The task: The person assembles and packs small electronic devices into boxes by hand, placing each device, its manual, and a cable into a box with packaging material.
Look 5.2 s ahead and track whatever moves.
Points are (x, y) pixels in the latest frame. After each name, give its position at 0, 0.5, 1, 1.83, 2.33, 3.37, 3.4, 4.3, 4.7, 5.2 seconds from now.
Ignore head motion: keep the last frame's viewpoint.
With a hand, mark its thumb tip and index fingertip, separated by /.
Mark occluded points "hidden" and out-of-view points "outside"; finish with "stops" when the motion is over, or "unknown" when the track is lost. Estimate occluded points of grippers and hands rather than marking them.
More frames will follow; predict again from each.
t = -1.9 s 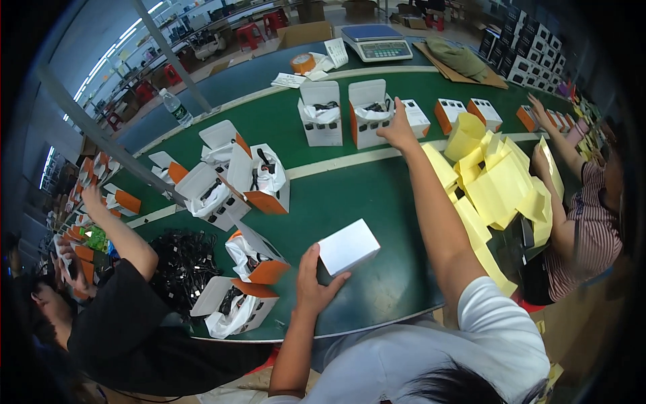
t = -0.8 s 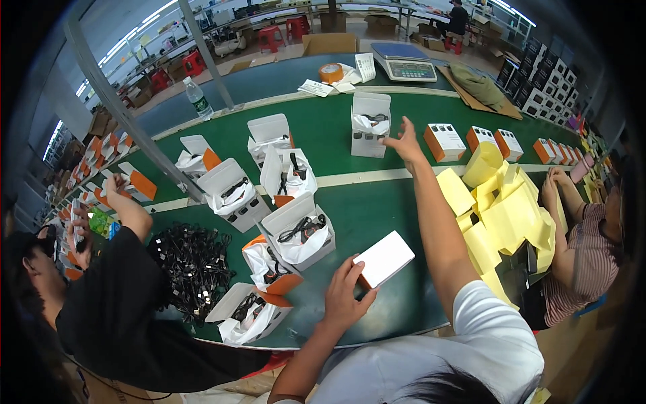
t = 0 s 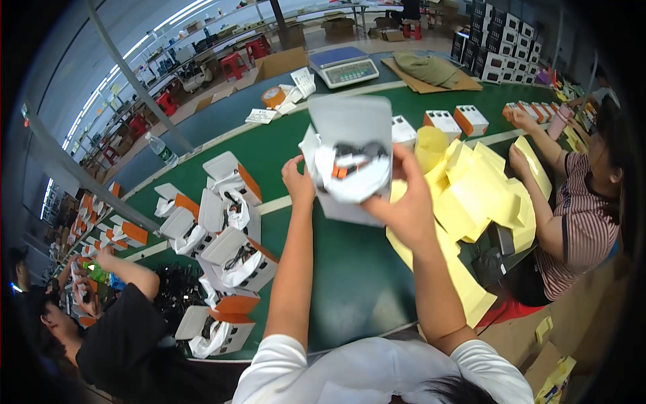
white and orange product box: (307, 147) (398, 130) stops
white and orange product box: (351, 162) (320, 282) (321, 282) (327, 292) (325, 290) (347, 137) (349, 138) (342, 158) stops
white and orange product box: (232, 177) (232, 177) (232, 177) (232, 177) (232, 177) (232, 177) (232, 177) (307, 270) (317, 282) (318, 279)
left hand: (305, 161)/(298, 158) (338, 304)/(332, 298) (317, 307)/(304, 300) (310, 307)/(315, 292) (318, 314)/(318, 301) (331, 300)/(332, 292) (330, 298)/(332, 291) (329, 309)/(328, 291) (281, 313)/(272, 300) (300, 277)/(278, 248)
right hand: (360, 196)/(385, 144) (336, 306)/(341, 265) (337, 309)/(333, 287) (345, 306)/(332, 283) (346, 305)/(332, 288) (350, 121)/(357, 110) (350, 123)/(356, 113) (335, 295)/(342, 249) (339, 306)/(336, 282) (333, 285)/(336, 254)

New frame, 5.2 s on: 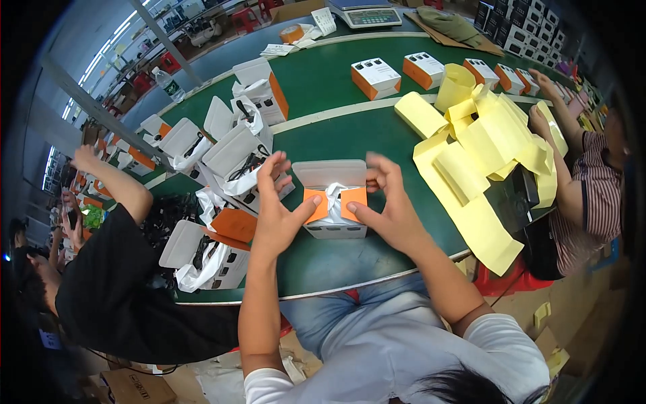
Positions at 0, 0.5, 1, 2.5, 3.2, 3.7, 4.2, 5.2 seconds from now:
white and orange product box: (334, 202) (332, 221) (333, 219) (351, 78) (378, 68) stops
white and orange product box: (260, 89) (260, 89) (260, 89) (260, 89) (297, 67) (331, 189) (337, 193) (342, 210)
left hand: (315, 196)/(292, 159) (319, 214)/(325, 200) (325, 234)/(330, 217) (350, 235)/(346, 221) (342, 236)/(348, 219) (362, 231)/(350, 198) (327, 227)/(331, 206) (330, 233)/(334, 219)
right hand: (355, 204)/(360, 166) (355, 233)/(334, 204) (351, 230)/(344, 211) (369, 67)/(376, 51) (337, 92)/(342, 66) (363, 229)/(377, 187) (361, 227)/(357, 195) (363, 225)/(354, 208)

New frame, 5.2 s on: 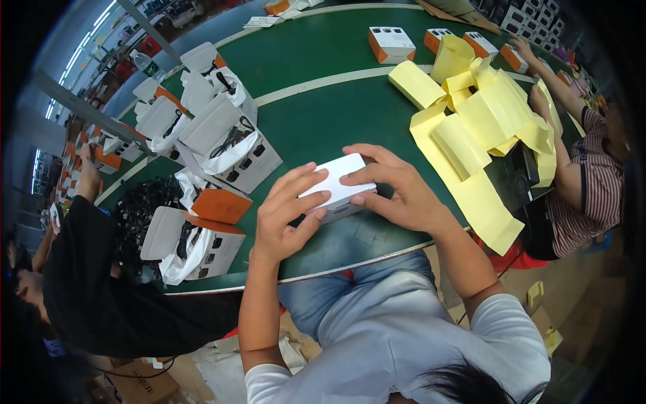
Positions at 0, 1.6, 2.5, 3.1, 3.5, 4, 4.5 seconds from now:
white and orange product box: (336, 185) (350, 24) stops
white and orange product box: (205, 67) (205, 67) (347, 129) (348, 140) (351, 154) (348, 161) (348, 159)
left hand: (323, 210)/(326, 194) (333, 200)/(333, 186) (366, 186)/(362, 160) (320, 162)/(300, 132) (336, 188)/(345, 162) (333, 195)/(341, 174) (357, 198)/(357, 184)
right hand: (359, 201)/(348, 182) (286, 67)/(295, 29) (375, 192)/(378, 149) (373, 158)/(380, 117) (365, 190)/(363, 152) (366, 192)/(361, 164) (369, 198)/(369, 175)

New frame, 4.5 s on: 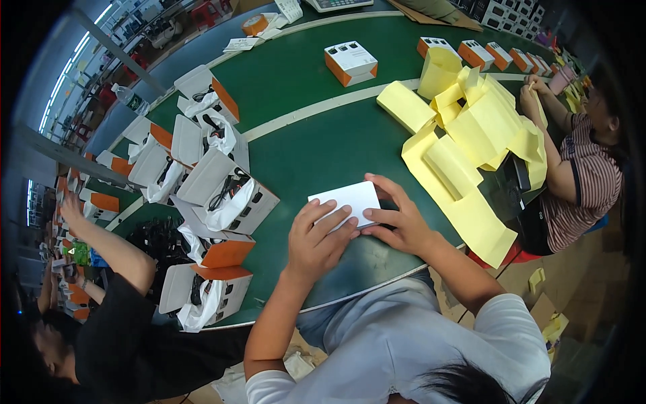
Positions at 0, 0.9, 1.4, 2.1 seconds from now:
white and orange product box: (345, 206) (294, 80) stops
white and orange product box: (207, 96) (207, 96) (283, 129) (341, 192)
left hand: (356, 233)/(355, 223) (344, 230)/(346, 218) (328, 215)/(321, 193) (321, 214)/(324, 200)
right hand: (367, 232)/(365, 213) (262, 99)/(258, 58) (311, 152)/(333, 103) (360, 225)/(357, 191)

